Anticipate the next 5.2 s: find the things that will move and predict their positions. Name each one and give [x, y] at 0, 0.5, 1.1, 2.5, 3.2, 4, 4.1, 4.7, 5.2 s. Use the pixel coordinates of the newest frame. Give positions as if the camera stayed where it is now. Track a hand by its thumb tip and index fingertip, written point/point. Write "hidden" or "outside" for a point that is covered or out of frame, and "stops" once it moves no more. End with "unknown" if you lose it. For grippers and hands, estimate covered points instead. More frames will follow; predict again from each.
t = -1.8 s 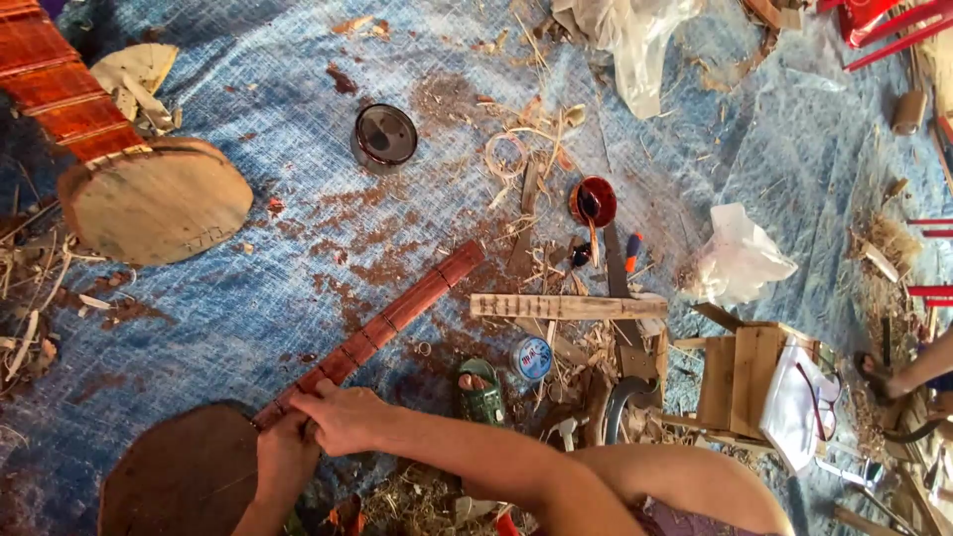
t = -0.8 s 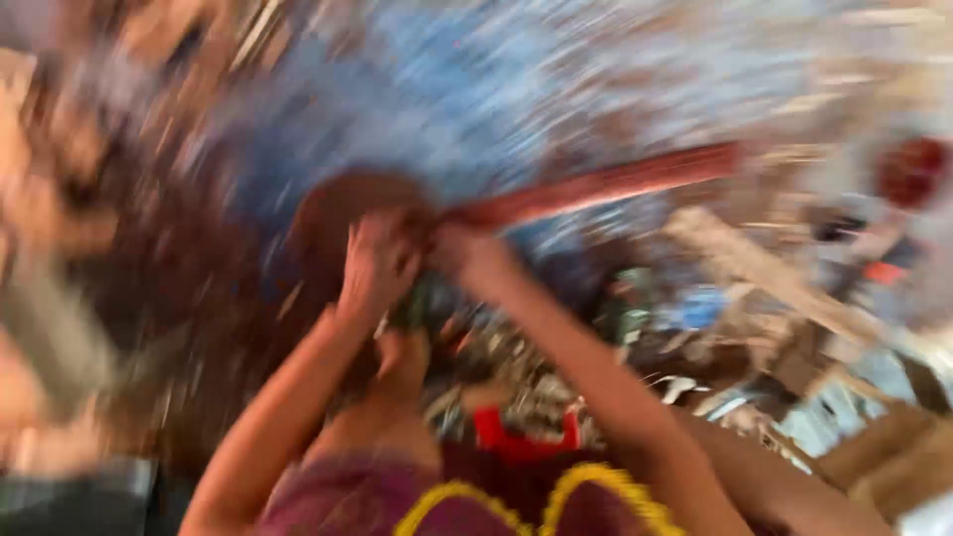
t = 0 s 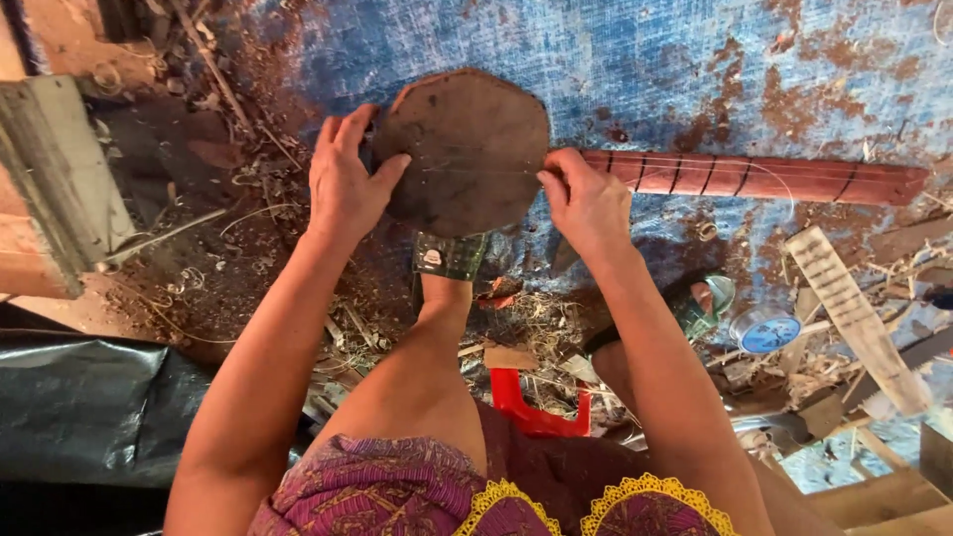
wooden lute with red neck and dark round body: [578, 168] [565, 180] [569, 179] [559, 180] [563, 183] [563, 184] [562, 185] [562, 182] [560, 192]
left hand: [403, 164]/[388, 112] [499, 173]/[498, 119] [515, 184]/[521, 123] [516, 188]/[514, 120] [518, 178]/[516, 179] [527, 182]/[522, 166] [527, 181]/[520, 169] [530, 179]/[520, 175] [508, 200]/[525, 175]
right hand: [554, 170]/[557, 163] [571, 178]/[572, 174] [570, 193]/[568, 187] [554, 171]/[547, 167] [566, 189]/[570, 184] [548, 227]/[547, 201] [546, 222]/[545, 201] [536, 213]/[536, 210] [530, 207]/[521, 196]

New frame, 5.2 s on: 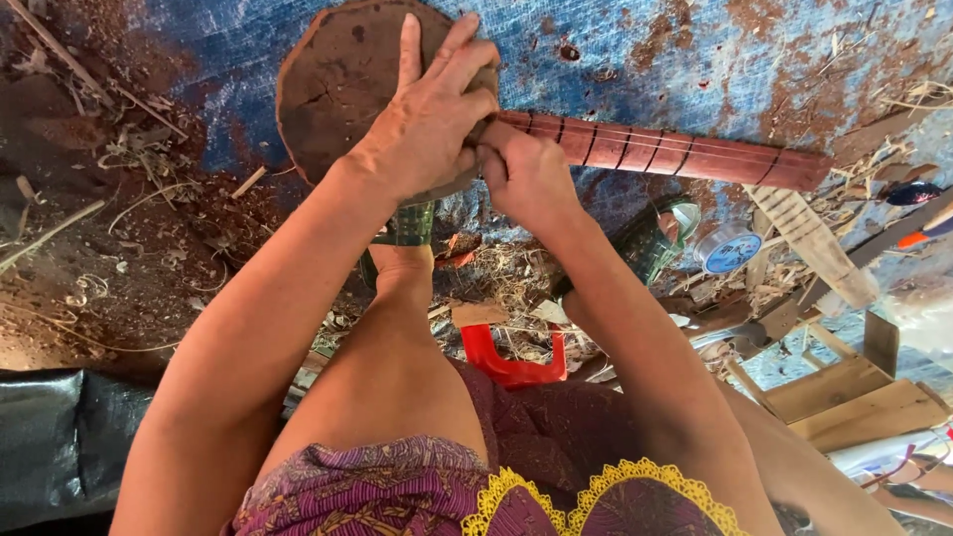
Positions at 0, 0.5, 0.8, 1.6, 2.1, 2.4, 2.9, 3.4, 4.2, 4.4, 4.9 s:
left hand: [464, 149]/[481, 116] [480, 133]/[479, 109] [476, 137]/[488, 97] [482, 113]/[507, 58] [485, 141]/[510, 60] [494, 134]/[509, 63] [493, 135]/[503, 66] [480, 124]/[516, 77] [491, 132]/[511, 65] [496, 135]/[511, 68] [480, 144]/[510, 69]
right hand: [491, 157]/[479, 144] [497, 139]/[489, 139] [499, 134]/[488, 136] [528, 123]/[527, 126] [528, 142]/[533, 146] [545, 136]/[543, 144] [517, 169]/[521, 172] [496, 142]/[497, 137] [535, 131]/[544, 132] [534, 138]/[540, 137] [537, 149]/[542, 150]

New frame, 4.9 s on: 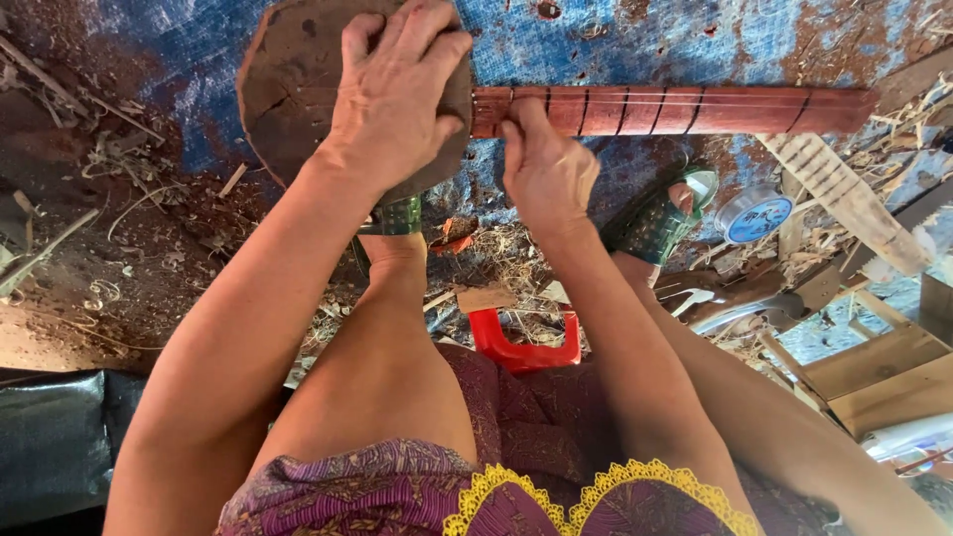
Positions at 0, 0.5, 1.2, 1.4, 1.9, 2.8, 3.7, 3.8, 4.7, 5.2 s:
wooden lute with red neck and dark round body: [505, 112] [515, 116] [511, 109] [511, 106] [537, 106] [579, 106] [574, 120] [588, 118] [605, 123] [593, 122]
left hand: [452, 124]/[468, 37] [449, 100]/[477, 47] [475, 112]/[474, 42] [479, 108]/[479, 61] [495, 112]/[486, 80] [510, 116]/[529, 33] [672, 154]/[708, 103] [698, 164]/[731, 107] [780, 142]/[770, 114] [774, 166]/[762, 124]
right hand: [517, 121]/[521, 121] [530, 123]/[534, 123] [504, 152]/[510, 150] [568, 148]/[572, 136] [792, 124]/[786, 114] [812, 95]/[810, 90] [757, 156]/[755, 155] [763, 159]/[759, 158] [817, 159]/[813, 163] [820, 171]/[811, 174]

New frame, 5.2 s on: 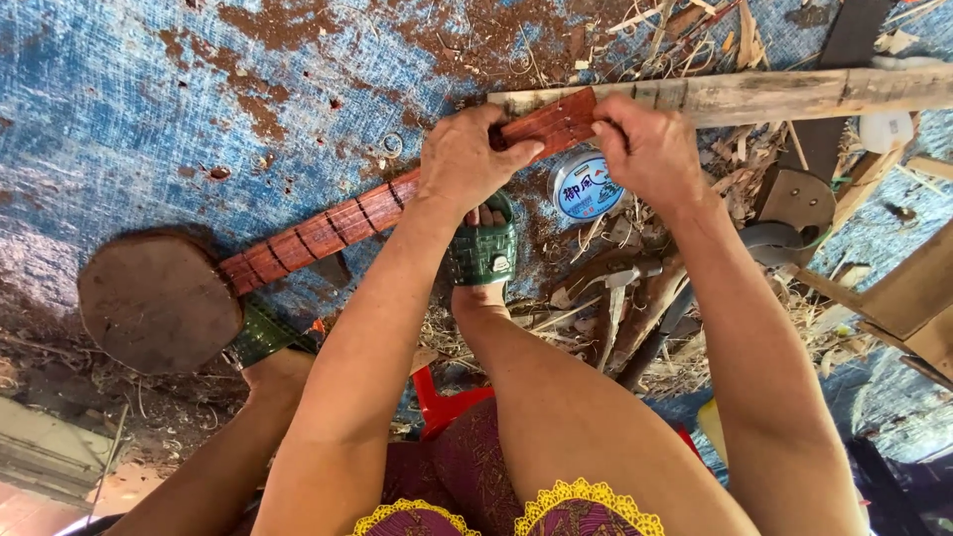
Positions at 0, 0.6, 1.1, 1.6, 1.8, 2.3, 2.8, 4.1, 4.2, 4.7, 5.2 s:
wooden lute with red neck and dark round body: [265, 261] [278, 266] [267, 278] [255, 279] [253, 278] [252, 274] [255, 273] [241, 262] stops
left hand: [534, 152]/[503, 120] [548, 171]/[521, 144] [536, 186]/[526, 190] [545, 204]/[549, 180] [536, 209]/[543, 184] [532, 220]/[543, 187] [515, 227]/[548, 177] [557, 199]/[543, 187] [559, 199]/[542, 186] [561, 205]/[540, 184] [545, 219]/[547, 203]
right hand: [607, 116]/[600, 125] [576, 188]/[576, 184] [572, 211]/[563, 200] [549, 229]/[538, 220] [551, 235]/[541, 230] [552, 232]/[541, 231] [556, 236]/[551, 230] [612, 187]/[605, 189] [607, 202]/[607, 201] [549, 237]/[550, 240] [566, 201]/[554, 205]

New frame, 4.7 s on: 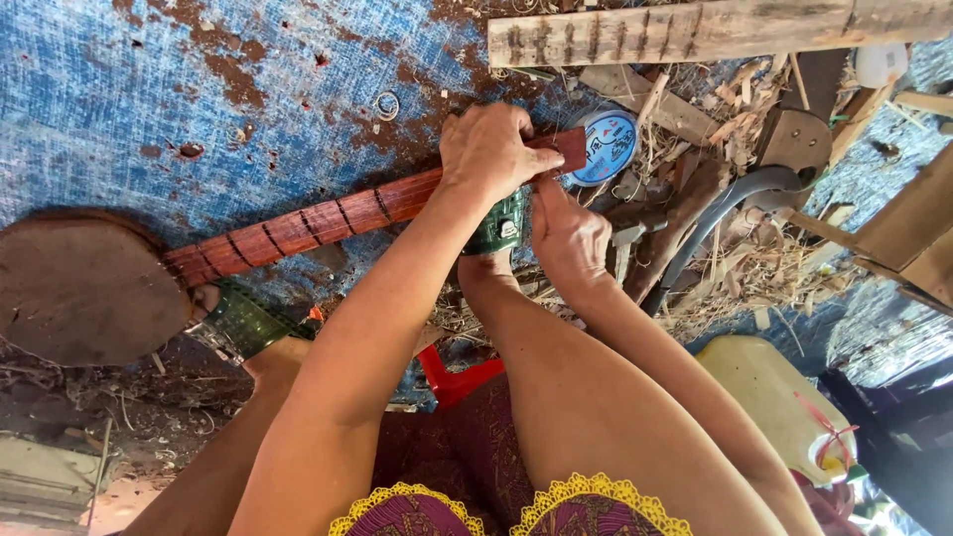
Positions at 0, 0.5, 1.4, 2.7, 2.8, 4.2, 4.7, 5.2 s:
left hand: [552, 159]/[527, 139] [539, 173]/[537, 157] [539, 171]/[534, 155] [532, 167]/[507, 170] [525, 160]/[508, 168] [548, 187]/[526, 161] [546, 178]/[515, 173] [543, 190]/[516, 169]
right hand: [544, 193]/[543, 196] [558, 153]/[545, 158] [560, 141]/[554, 148] [535, 202]/[538, 206] [537, 195]/[545, 199] [575, 171]/[576, 172] [573, 178]/[578, 181] [530, 220]/[533, 224]

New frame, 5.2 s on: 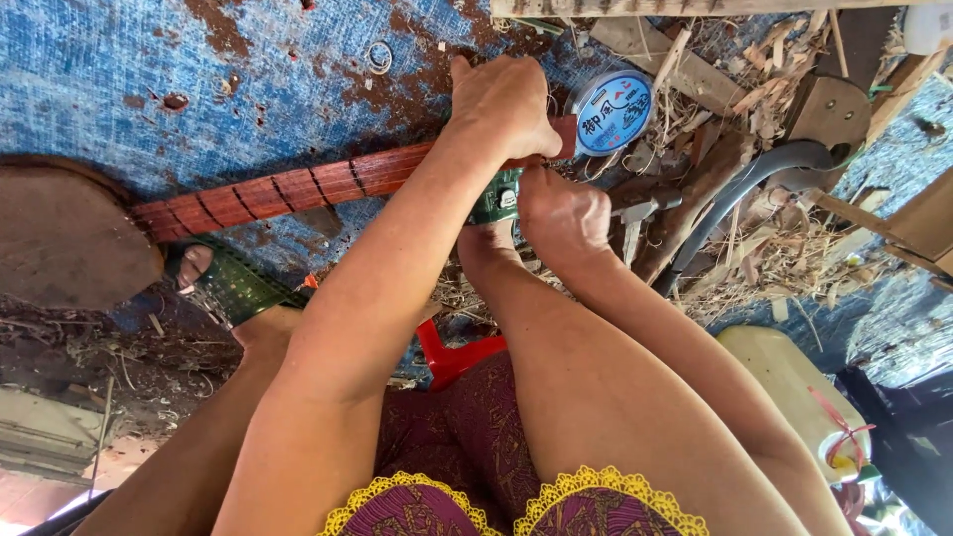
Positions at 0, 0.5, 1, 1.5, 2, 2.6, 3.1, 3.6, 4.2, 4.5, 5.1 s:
wooden lute with red neck and dark round body: [182, 216] [135, 204] [123, 230] [125, 220] outside outside outside outside outside outside outside
left hand: [553, 155]/[526, 130] [478, 192]/[485, 177] [489, 197]/[489, 195] [464, 201]/[463, 190] [515, 229]/[518, 235] [489, 202]/[495, 200] [478, 192]/[483, 188] [496, 174]/[494, 163] [493, 166]/[498, 153] [490, 163]/[495, 150] [490, 158]/[493, 149]
right hand: [537, 186]/[540, 190] [514, 198]/[522, 196] [463, 205]/[481, 205] [326, 202]/[328, 170] [409, 143]/[390, 109] [526, 87]/[557, 35] [612, 148]/[583, 94] [504, 161]/[497, 169] [502, 162]/[508, 150] [501, 159]/[503, 147] [511, 151]/[514, 130]

